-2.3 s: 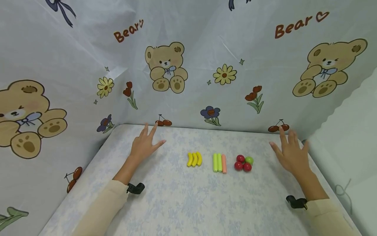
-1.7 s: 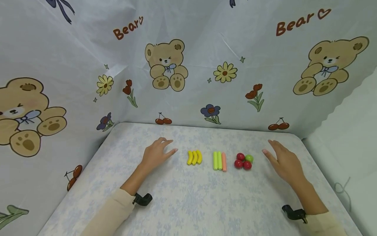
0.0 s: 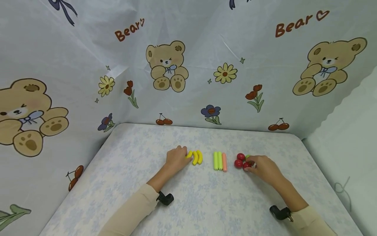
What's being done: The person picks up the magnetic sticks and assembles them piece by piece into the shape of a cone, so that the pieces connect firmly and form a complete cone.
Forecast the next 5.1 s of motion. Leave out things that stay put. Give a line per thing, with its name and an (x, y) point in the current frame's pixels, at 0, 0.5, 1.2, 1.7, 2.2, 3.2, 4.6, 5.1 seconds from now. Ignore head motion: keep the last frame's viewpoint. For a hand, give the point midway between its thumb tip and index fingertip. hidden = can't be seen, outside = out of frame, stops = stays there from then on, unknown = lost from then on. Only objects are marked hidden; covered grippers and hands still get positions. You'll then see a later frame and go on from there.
yellow curved magnetic stick: (190, 155) (186, 155) (187, 168) (193, 177) (196, 183) (195, 187) (188, 189) (188, 189)
red magnetic ball: (247, 166) (248, 168) (232, 168) (220, 172) (212, 176) (206, 178) (198, 177) (198, 177)
left hand: (191, 159) (187, 159) (191, 167) (196, 178) (200, 183) (201, 184) (195, 183) (195, 182)
right hand: (249, 168) (249, 170) (235, 170) (223, 174) (214, 178) (208, 179) (206, 158) (203, 154)

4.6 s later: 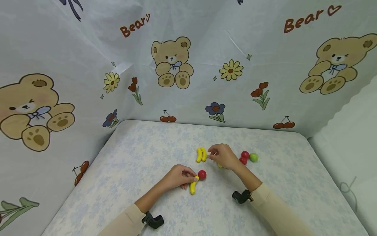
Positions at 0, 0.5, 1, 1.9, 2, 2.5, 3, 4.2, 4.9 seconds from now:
yellow curved magnetic stick: (193, 186) (193, 186) (192, 186) (193, 186) (193, 186) (193, 187) (193, 186) (195, 190) (198, 194)
yellow curved magnetic stick: (204, 154) (204, 154) (204, 154) (210, 163) (211, 165) (215, 178) (216, 182) (213, 179) (210, 176)
right hand: (210, 156) (207, 151) (206, 152) (210, 160) (211, 162) (215, 175) (215, 178) (217, 183) (217, 178)

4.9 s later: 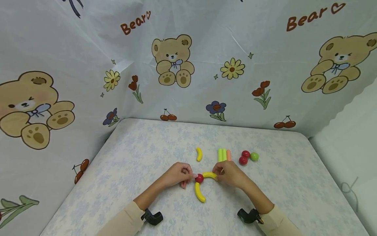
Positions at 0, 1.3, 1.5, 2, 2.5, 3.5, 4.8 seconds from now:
yellow curved magnetic stick: (210, 175) (207, 174) (207, 174) (207, 174) (206, 175) (204, 176) (202, 175)
red magnetic ball: (199, 178) (197, 179) (197, 179) (197, 179) (196, 181) (194, 183) (192, 183)
green magnetic ball: (254, 157) (254, 157) (254, 157) (254, 157) (253, 157) (247, 159) (218, 176)
right hand: (217, 178) (237, 155) (245, 151) (258, 154) (256, 157) (250, 159) (220, 177)

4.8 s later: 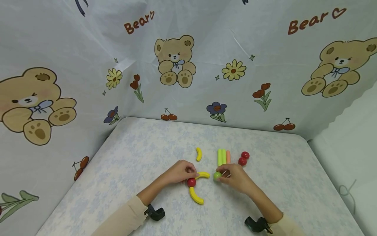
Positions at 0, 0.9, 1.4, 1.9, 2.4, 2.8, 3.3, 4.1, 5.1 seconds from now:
yellow curved magnetic stick: (202, 174) (199, 175) (195, 175) (193, 176) stops
yellow curved magnetic stick: (200, 154) (200, 154) (200, 154) (200, 154) (200, 154) (199, 154) (199, 153) (207, 157) (214, 176)
red magnetic ball: (191, 182) (191, 186) (188, 187) stops
green magnetic ball: (217, 176) (211, 176) (206, 175) (204, 174) stops
right hand: (219, 177) (212, 177) (208, 175) (207, 168) (204, 153) (201, 153) (200, 152) (207, 157) (214, 175)

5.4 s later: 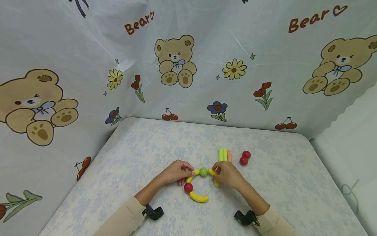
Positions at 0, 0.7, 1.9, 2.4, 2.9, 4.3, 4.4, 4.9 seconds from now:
yellow curved magnetic stick: (199, 199) (201, 197) (204, 196) stops
yellow curved magnetic stick: (215, 176) (214, 176) (212, 172) (212, 172) (212, 172) (209, 170) stops
green magnetic ball: (204, 172) (203, 171) (200, 169) (199, 169) (199, 169) (196, 169) stops
left hand: (197, 175) (197, 174) (198, 173) (197, 174) (197, 173) (194, 174) (194, 174) (198, 166)
right hand: (215, 176) (213, 177) (214, 172) (225, 160) (240, 150) (251, 155) stops

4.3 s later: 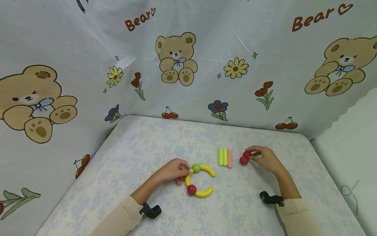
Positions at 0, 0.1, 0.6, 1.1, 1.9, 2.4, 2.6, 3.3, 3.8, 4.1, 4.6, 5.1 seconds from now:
yellow curved magnetic stick: (205, 194) (205, 194) (205, 194) (205, 193) (208, 192) (209, 191) (209, 191) (209, 192) (209, 192) (209, 192) (207, 193) (213, 189)
yellow curved magnetic stick: (188, 177) (187, 178) (188, 178) (187, 178) (187, 180) (188, 180) (187, 180) (187, 180) (187, 180) (187, 180) (187, 182) (191, 189)
yellow curved magnetic stick: (209, 170) (209, 170) (209, 170) (207, 168) (205, 167) (204, 167) (205, 167) (206, 167) (206, 167) (205, 167) (204, 166) (200, 167)
red magnetic ball: (191, 189) (191, 190) (191, 190) (192, 190) (195, 192) (195, 192) (195, 192) (196, 192) (196, 192) (196, 192) (196, 193) (203, 195)
green magnetic ball: (196, 168) (196, 168) (196, 169) (195, 168) (194, 170) (194, 170) (194, 170) (194, 171) (194, 171) (194, 171) (192, 171) (189, 176)
red magnetic ball: (247, 155) (247, 155) (248, 154) (244, 158) (222, 173) (216, 175) (215, 176) (213, 176) (214, 175) (214, 174) (213, 173) (210, 170)
left hand: (194, 174) (194, 173) (198, 165) (200, 167) (198, 168) (198, 168) (198, 168) (208, 168) (207, 167) (207, 167) (206, 167) (201, 169)
right hand: (251, 155) (251, 155) (251, 154) (247, 158) (224, 173) (218, 176) (217, 176) (215, 176) (217, 175) (221, 181) (216, 192) (217, 187)

